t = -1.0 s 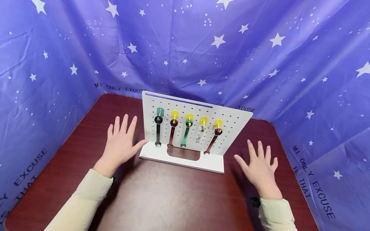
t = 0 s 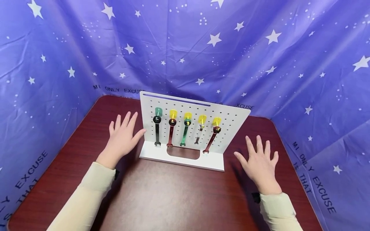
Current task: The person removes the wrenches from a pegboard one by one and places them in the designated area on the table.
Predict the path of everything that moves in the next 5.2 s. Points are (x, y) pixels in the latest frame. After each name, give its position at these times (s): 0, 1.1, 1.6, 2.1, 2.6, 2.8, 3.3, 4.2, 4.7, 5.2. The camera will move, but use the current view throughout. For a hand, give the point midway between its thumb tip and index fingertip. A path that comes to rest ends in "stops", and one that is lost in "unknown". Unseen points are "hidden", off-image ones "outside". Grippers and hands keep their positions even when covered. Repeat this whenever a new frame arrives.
large red wrench: (211, 141) (211, 141) (211, 141) (211, 141) (211, 142) (212, 143) (212, 147) (214, 152) stops
left hand: (142, 121) (149, 115) stops
right hand: (245, 145) (243, 146) (230, 144) (217, 141) (216, 142) (216, 143) (216, 145) (216, 147) stops

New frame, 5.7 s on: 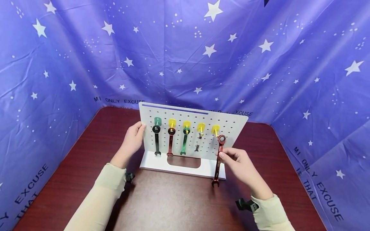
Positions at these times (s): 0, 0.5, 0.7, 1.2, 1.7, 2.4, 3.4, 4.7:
large red wrench: (219, 160) (225, 162) (227, 164) (232, 167) (237, 171) (237, 175) (238, 177) (238, 181)
right hand: (221, 156) (227, 158) (230, 159) (235, 162) (239, 165) (239, 168) (240, 170) (240, 174)

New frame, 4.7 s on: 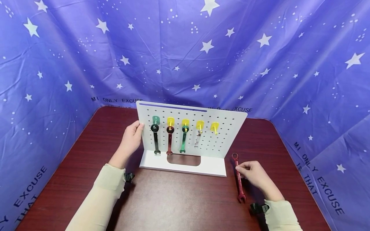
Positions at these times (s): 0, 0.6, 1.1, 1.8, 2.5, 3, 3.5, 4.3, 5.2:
right hand: (240, 171) (239, 171) (238, 173) (239, 174) (240, 168) (236, 161) (230, 160) (223, 156) (214, 151)

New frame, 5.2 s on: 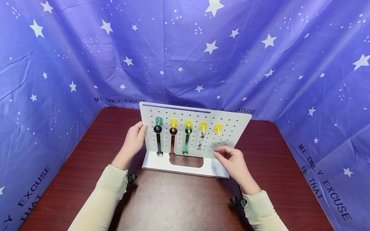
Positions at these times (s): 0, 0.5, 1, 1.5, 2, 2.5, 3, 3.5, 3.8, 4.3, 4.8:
small silver wrench: (201, 142) (201, 142) (201, 142) (201, 142) (201, 144) (202, 147) (202, 149) (202, 151) stops
right hand: (217, 153) (212, 151) (208, 148) (204, 146) (203, 147) (205, 149) (205, 150) (205, 152) stops

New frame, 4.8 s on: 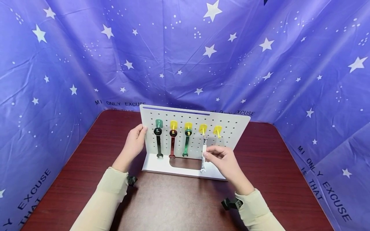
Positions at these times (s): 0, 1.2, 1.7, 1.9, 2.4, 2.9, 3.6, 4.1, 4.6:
small silver wrench: (204, 154) (212, 159) (216, 161) (216, 162) (220, 163) (223, 165) (230, 167) (232, 169) (237, 170)
right hand: (207, 154) (215, 160) (219, 161) (220, 162) (223, 163) (226, 164) (232, 167) (235, 168) (239, 169)

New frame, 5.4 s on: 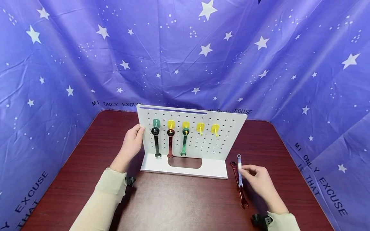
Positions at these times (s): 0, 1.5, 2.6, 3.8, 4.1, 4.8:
small silver wrench: (240, 171) (243, 176) (243, 178) stops
right hand: (242, 170) (246, 176) (247, 177) (248, 174) (245, 169) (239, 166)

